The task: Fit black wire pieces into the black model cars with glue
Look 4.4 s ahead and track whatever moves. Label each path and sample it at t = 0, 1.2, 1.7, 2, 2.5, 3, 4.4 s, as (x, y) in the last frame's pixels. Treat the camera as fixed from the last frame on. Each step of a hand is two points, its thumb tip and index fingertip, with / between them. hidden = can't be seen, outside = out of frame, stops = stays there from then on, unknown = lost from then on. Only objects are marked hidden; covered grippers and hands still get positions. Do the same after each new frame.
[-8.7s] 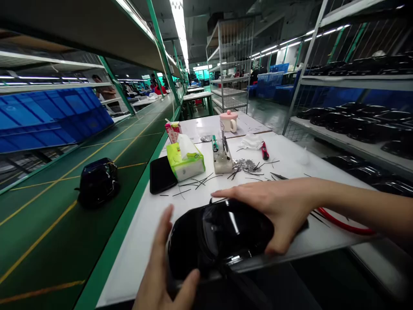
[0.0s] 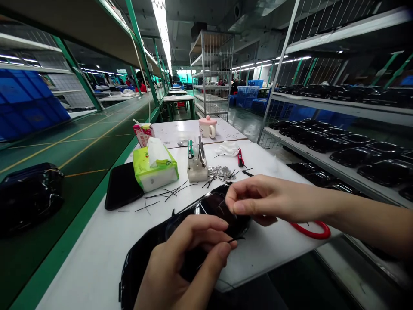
thin black wire: (234, 240) (238, 247) (240, 251) (240, 250) (228, 257) (225, 257) (223, 260)
left hand: (229, 246)/(230, 236) (230, 244)/(232, 244) (232, 250)/(236, 247) (233, 250)/(238, 247) (232, 252)/(239, 254) (231, 249)/(237, 252) (229, 254)/(234, 250)
right hand: (226, 211)/(235, 217) (236, 255)/(242, 251) (234, 257)/(243, 256) (233, 257)/(244, 255) (233, 256)/(244, 258) (233, 261)/(243, 257) (226, 264)/(238, 258)

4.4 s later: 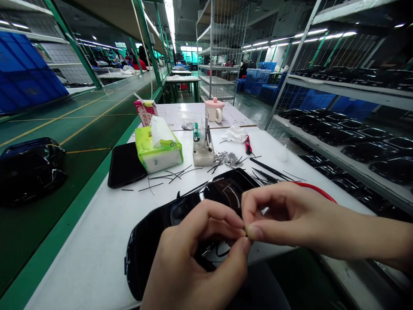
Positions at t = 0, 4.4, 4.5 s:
thin black wire: (232, 245) (243, 247) (245, 248)
right hand: (237, 249)/(248, 243) (255, 237)/(248, 255) (257, 236)/(249, 257)

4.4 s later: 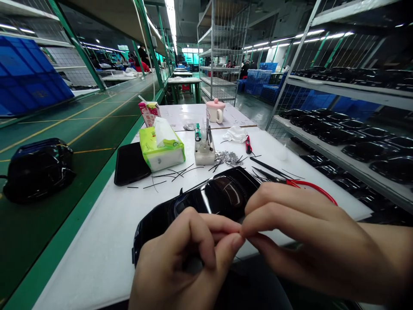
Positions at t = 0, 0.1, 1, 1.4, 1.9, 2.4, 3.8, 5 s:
black model car: (197, 208) (197, 208) (197, 208) (197, 208) (197, 208) (197, 208) (208, 203) hidden
thin black wire: (241, 234) (242, 235) (246, 236) (246, 234) (245, 235) (225, 231) (239, 258) (228, 244)
right hand: (251, 225)/(245, 241) (253, 224)/(246, 242) (268, 242)/(265, 258) (266, 243)/(268, 265) (262, 244)/(263, 265) (240, 224)/(236, 231) (226, 240)/(218, 237) (225, 245)/(216, 250)

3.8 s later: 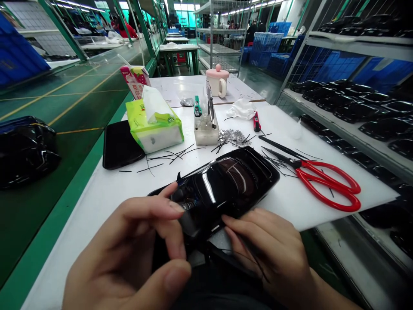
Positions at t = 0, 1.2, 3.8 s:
black model car: (213, 194) hidden (205, 195)
red-handled scissors: (319, 179) (319, 179) (311, 233)
thin black wire: (248, 250) (235, 233) (270, 199)
right hand: (232, 229)/(224, 227) (231, 235)/(221, 238) (308, 239)/(300, 217)

